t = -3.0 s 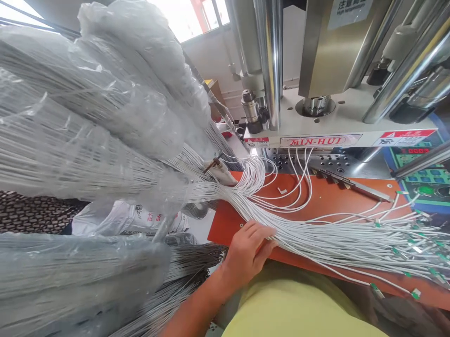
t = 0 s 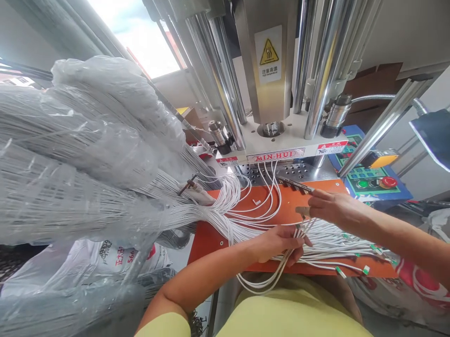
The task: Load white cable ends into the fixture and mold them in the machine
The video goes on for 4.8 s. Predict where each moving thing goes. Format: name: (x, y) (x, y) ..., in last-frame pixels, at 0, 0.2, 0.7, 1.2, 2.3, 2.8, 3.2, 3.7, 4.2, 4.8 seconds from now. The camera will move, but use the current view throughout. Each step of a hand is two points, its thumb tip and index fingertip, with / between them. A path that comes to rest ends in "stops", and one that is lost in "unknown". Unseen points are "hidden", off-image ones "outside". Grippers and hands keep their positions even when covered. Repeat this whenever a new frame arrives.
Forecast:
metal fixture bar: (298, 186) (298, 186) (298, 186) (301, 192) (306, 199) stops
bunch of four white cables: (290, 249) (290, 249) (282, 248) (275, 250) (280, 252) (279, 244) (279, 243) (279, 242) (282, 244) (279, 239)
left hand: (308, 241)/(311, 247) (310, 229)/(317, 234) (303, 217)/(300, 220) (300, 218)/(300, 217) (306, 217)/(306, 215) (296, 208)/(293, 206) (301, 210)/(295, 215) (301, 211)/(294, 214) (293, 206)/(290, 208) (278, 203)/(275, 202)
right hand: (312, 217)/(307, 219) (317, 213)/(297, 205) (307, 203)/(297, 185) (310, 205)/(307, 202) (308, 218)/(304, 214) (302, 215)/(300, 213) (303, 217)/(302, 212) (302, 219)/(299, 203) (300, 216)/(299, 205) (301, 215)/(302, 210)

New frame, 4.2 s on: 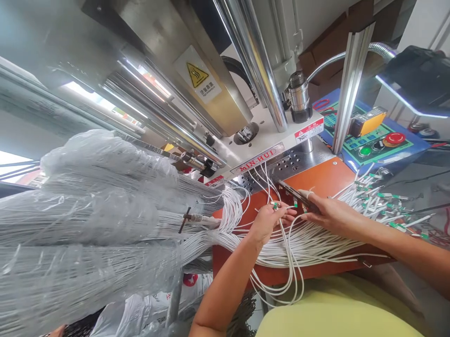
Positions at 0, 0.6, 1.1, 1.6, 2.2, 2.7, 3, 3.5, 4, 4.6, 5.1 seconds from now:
bunch of four white cables: (290, 251) (286, 246) (285, 245) (285, 244) (288, 244) (284, 237) (283, 235) (280, 233) (282, 235) stops
left hand: (289, 208)/(290, 208) (275, 208)/(273, 207) (286, 202)/(291, 206) (289, 200)/(293, 205) (286, 199)/(285, 200) (257, 197)/(263, 199) (263, 204)/(267, 193) (263, 193)/(258, 186) (281, 196)/(283, 197) (279, 196)/(283, 197) (285, 196)/(286, 198)

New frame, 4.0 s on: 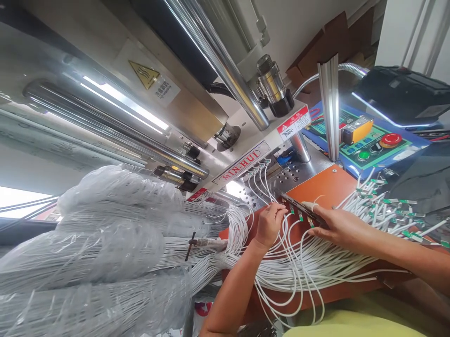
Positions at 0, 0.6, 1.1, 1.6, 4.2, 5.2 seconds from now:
metal fixture bar: (304, 210) (303, 210) (303, 210) (321, 202) (333, 198) (333, 198)
metal fixture bar: hidden hidden hidden hidden (262, 167) (313, 179)
bunch of four white cables: (261, 185) (261, 185) (261, 185) (261, 185) (274, 214) hidden
bunch of four white cables: (291, 253) (292, 254) (293, 255) (296, 249) stops
left hand: (285, 211)/(287, 211) (283, 210)/(287, 211) (289, 210)/(290, 211) (305, 208)/(299, 207) (264, 180)/(268, 190) unknown
right hand: (310, 227)/(303, 207) (310, 228)/(303, 210) (318, 229)/(307, 209) (336, 226)/(326, 211) (252, 169)/(253, 162) (327, 176)/(337, 171)

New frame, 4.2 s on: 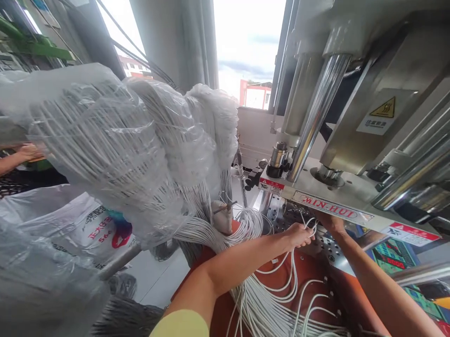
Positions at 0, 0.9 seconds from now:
metal fixture bar: (316, 217) (355, 277)
right hand: (308, 210)/(311, 206) (379, 291)/(385, 296)

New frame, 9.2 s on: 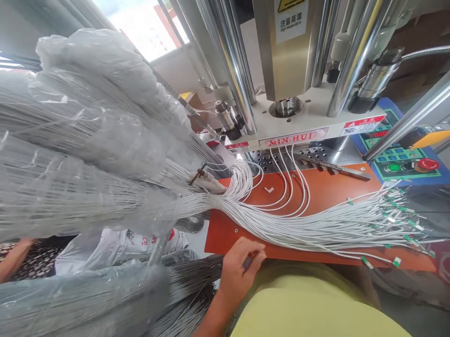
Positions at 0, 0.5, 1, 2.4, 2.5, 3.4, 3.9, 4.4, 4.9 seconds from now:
metal fixture bar: (335, 168) (335, 168) (335, 168) (335, 168) (335, 168) (335, 168) (335, 168) (327, 162) (325, 178)
bunch of four white cables: hidden hidden (317, 202) hidden hidden (321, 235) (301, 250) (289, 240) (291, 235)

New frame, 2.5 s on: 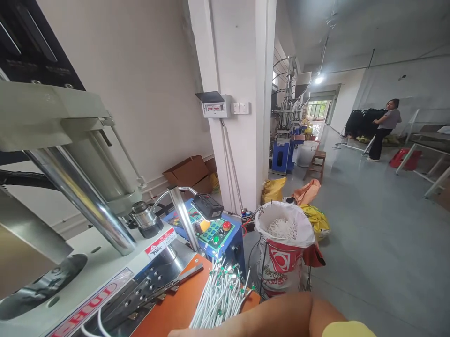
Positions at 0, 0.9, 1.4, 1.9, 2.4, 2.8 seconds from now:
metal fixture bar: (172, 284) (172, 284) (172, 284) (166, 297) (162, 332) (161, 334)

